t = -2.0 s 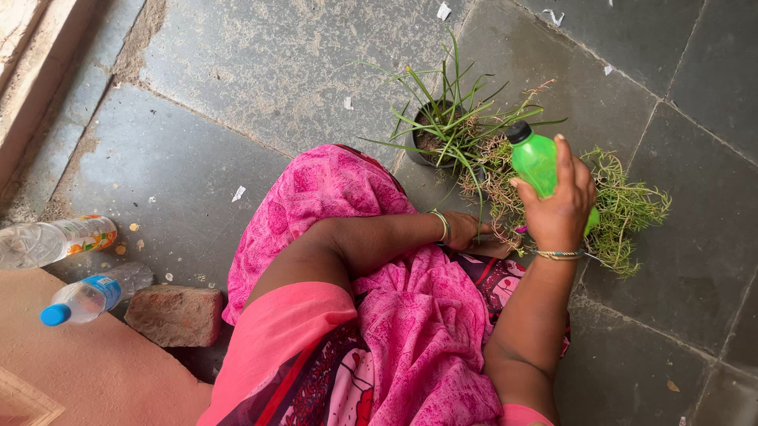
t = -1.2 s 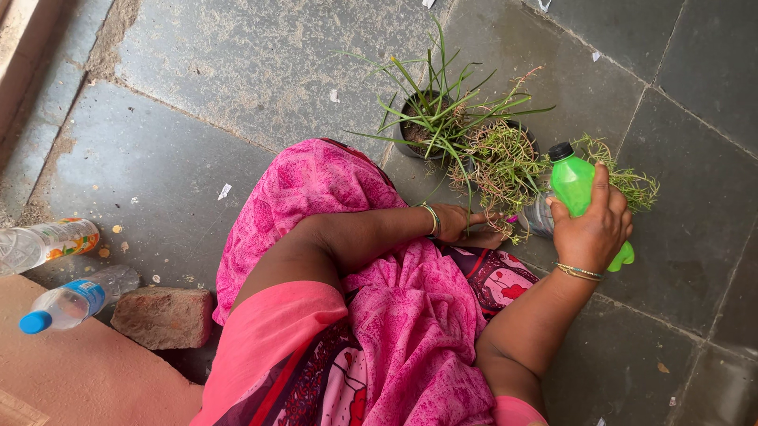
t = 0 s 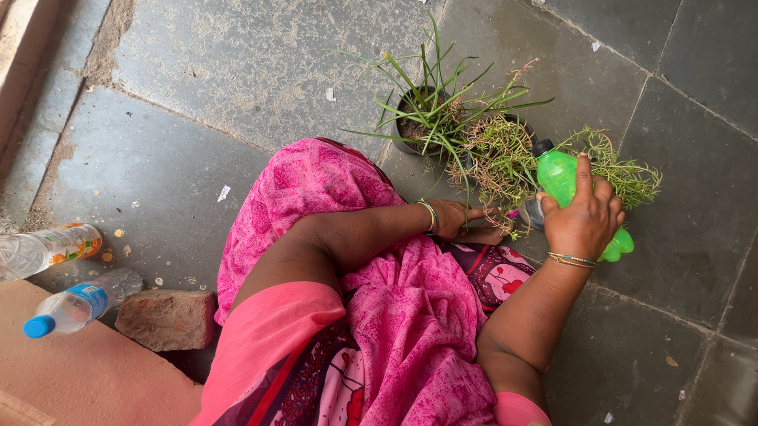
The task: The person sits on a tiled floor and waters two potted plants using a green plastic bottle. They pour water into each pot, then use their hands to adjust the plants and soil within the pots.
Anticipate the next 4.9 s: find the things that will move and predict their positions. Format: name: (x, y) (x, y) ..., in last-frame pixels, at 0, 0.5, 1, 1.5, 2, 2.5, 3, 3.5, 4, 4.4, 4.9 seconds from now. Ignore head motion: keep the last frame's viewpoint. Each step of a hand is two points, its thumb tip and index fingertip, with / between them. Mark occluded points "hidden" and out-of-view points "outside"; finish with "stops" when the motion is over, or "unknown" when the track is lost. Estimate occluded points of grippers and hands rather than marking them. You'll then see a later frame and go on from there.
green plastic bottle with black cap: (580, 199) (643, 212) (663, 261) (650, 254) (648, 258) (647, 244) (602, 217) (579, 205) (537, 169) (535, 168) (556, 187)
left hand: (473, 237)/(498, 205) (458, 237)/(493, 208) (459, 239)/(480, 209) (460, 240)/(484, 203) (455, 242)/(474, 209) (453, 241)/(477, 210) (457, 241)/(488, 208) (462, 241)/(483, 209) (454, 233)/(487, 212) (456, 233)/(487, 214) (450, 218)/(463, 204)
right hand: (539, 200)/(584, 155) (600, 218)/(670, 181) (620, 249)/(695, 232) (607, 245)/(675, 224) (605, 247)/(670, 227) (603, 239)/(670, 216) (562, 216)/(610, 175) (539, 209)/(584, 164) (500, 174)/(530, 126) (496, 173)/(527, 125) (528, 190)/(591, 158)

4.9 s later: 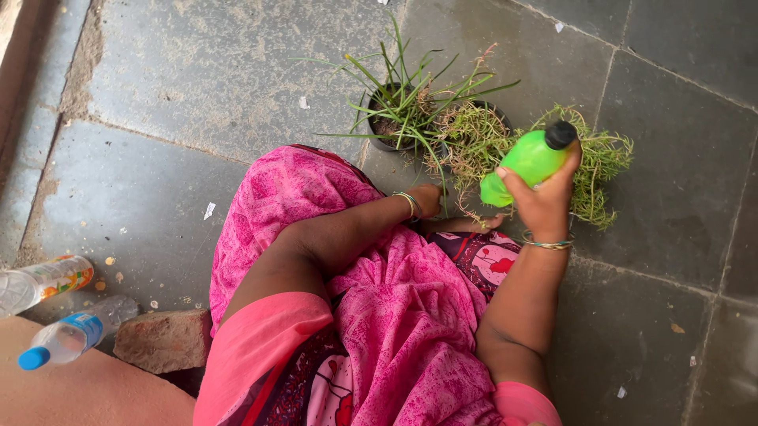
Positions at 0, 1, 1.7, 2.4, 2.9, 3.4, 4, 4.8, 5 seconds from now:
green plastic bottle with black cap: (527, 163) (446, 200) (436, 197) stops
left hand: (442, 210)/(454, 194) (447, 175)/(460, 170) (436, 171)/(435, 150) (451, 167)/(443, 125) (442, 170)/(445, 143) (438, 165)/(438, 145) (436, 149)/(435, 123) (428, 128)/(420, 105) (424, 123)/(417, 99)
right hand: (503, 171)/(561, 130) (435, 214)/(457, 176) (457, 202)/(457, 189) (463, 171)/(493, 146) (465, 161)/(487, 142) (482, 164)/(488, 153) (541, 189)/(546, 199) (558, 186)/(575, 169) (561, 189)/(577, 177)

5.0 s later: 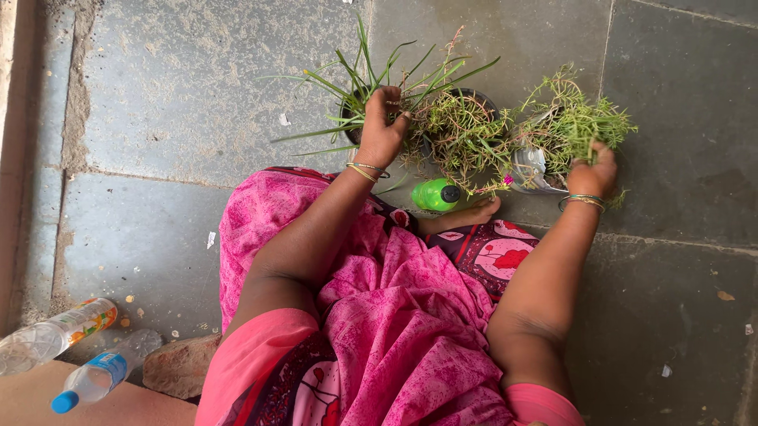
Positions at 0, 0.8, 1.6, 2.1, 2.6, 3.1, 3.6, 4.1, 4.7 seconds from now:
left hand: (408, 116)/(397, 93) (311, 108)/(295, 96) (372, 105)/(373, 89) (376, 111)/(368, 88) (373, 103)/(371, 84) (365, 84)/(365, 68) (385, 77)/(385, 84) (343, 49)/(343, 57) (363, 112)/(336, 90)
right hand: (577, 161)/(593, 145) (414, 161)/(413, 148) (368, 158)/(368, 125) (380, 152)/(378, 125) (381, 146)/(380, 112) (367, 164)/(359, 119) (367, 164)/(365, 115) (443, 150)/(447, 133) (464, 187)/(491, 138)

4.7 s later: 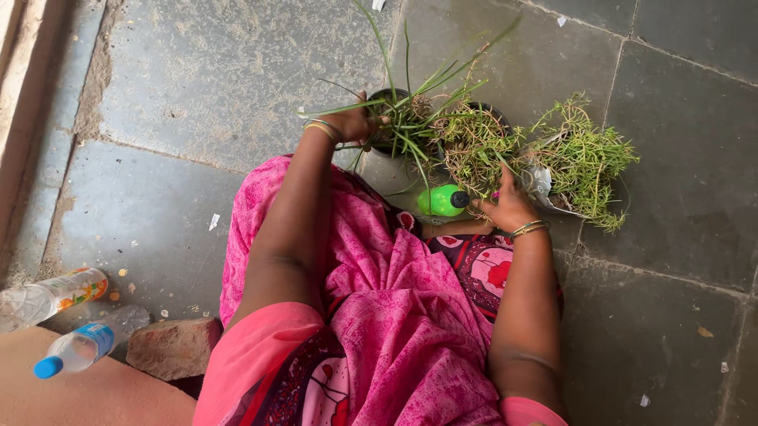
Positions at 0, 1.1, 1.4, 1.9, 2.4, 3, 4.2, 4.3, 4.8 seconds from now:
left hand: (387, 120)/(360, 96) (350, 39)/(335, 8) (400, 79)/(385, 32) (429, 186)/(424, 178) (441, 211)/(444, 207) (434, 199)/(442, 173) (438, 192)/(454, 171) (442, 189)/(455, 177) (444, 178)/(453, 168)
right hand: (476, 204)/(505, 159) (577, 168)/(587, 157) (592, 180)/(622, 184) (571, 199)/(593, 197) (584, 197)/(610, 189) (588, 184)/(623, 178) (577, 186)/(600, 177) (572, 190)/(596, 179) (586, 188)/(600, 184)

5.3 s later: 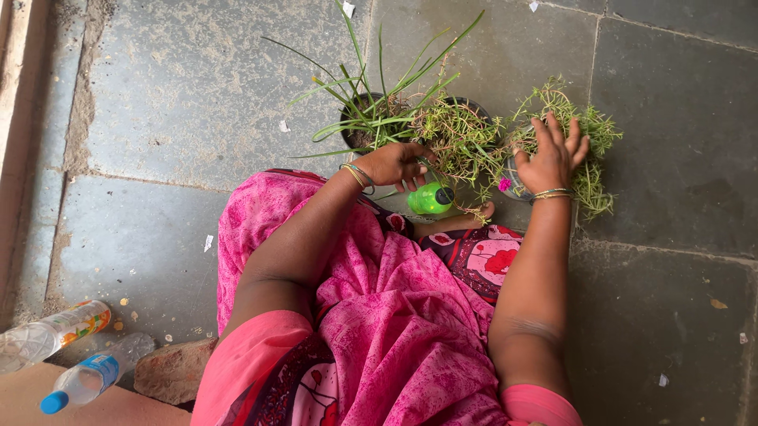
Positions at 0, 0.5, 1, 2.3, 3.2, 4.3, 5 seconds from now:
green plastic bottle with black cap: (430, 199) (430, 199) (437, 196) (592, 166) (645, 198) (557, 160) (556, 158)
left hand: (424, 169)/(435, 162) (420, 170)/(434, 165) (419, 215)/(427, 189) (424, 222)/(430, 203) (428, 211)/(429, 190) (430, 206)/(435, 183) (435, 205)/(437, 182)
right hand: (520, 152)/(536, 120) (548, 141)/(558, 134) (519, 207)/(516, 203) (554, 178)/(625, 143) (609, 210)/(674, 169) (539, 170)/(556, 122) (540, 170)/(548, 121)

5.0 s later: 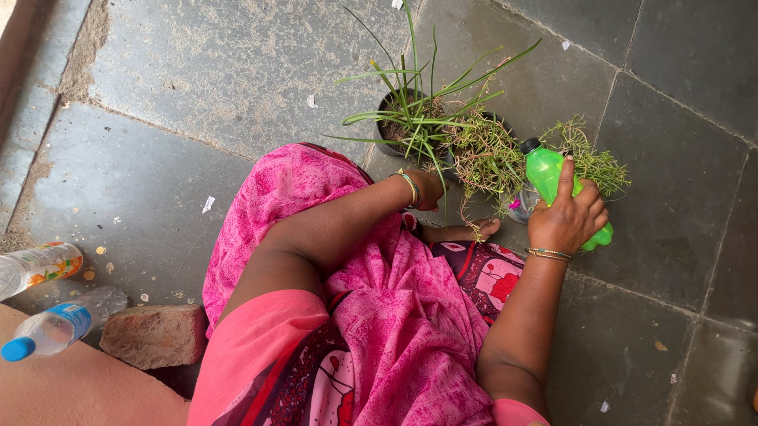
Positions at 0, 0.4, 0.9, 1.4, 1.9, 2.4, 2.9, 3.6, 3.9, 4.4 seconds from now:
green plastic bottle with black cap: (565, 193) (565, 180) (526, 148) (508, 139) (569, 175) (576, 195) (580, 191) (586, 187) (642, 227) (639, 245)
left hand: (435, 212)/(439, 191) (437, 188)/(436, 177) (398, 110)/(397, 71) (413, 111)/(403, 70) (447, 168)/(458, 155) (434, 203)/(440, 194) (432, 200)/(438, 194) (434, 210)/(440, 214) (456, 353)/(504, 353) (458, 387)/(504, 384)
right hand: (545, 200)/(570, 158) (538, 193)/(585, 146) (512, 162)/(520, 106) (491, 157)/(501, 100) (541, 196)/(583, 143) (551, 209)/(577, 158) (556, 204)/(585, 157) (553, 207)/(603, 156) (607, 240)/(664, 202) (605, 257)/(653, 226)

